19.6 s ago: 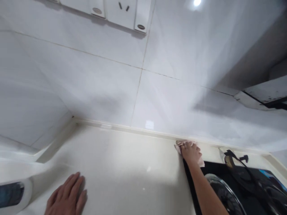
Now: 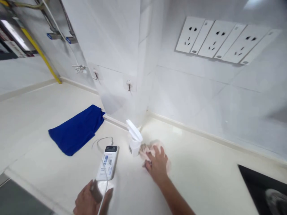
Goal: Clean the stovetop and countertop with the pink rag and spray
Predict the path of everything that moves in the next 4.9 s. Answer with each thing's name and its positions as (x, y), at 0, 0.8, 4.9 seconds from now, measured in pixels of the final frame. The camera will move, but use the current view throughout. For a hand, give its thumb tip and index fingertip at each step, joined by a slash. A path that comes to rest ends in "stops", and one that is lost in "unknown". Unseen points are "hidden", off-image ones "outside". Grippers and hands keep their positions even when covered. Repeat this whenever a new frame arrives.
pink rag: (153, 152) (216, 154) hidden
white power bank with cable: (108, 163) (108, 156) hidden
left hand: (107, 186)/(90, 181) (116, 163)/(100, 162) unknown
right hand: (148, 161)/(146, 153) (212, 154)/(214, 151) unknown

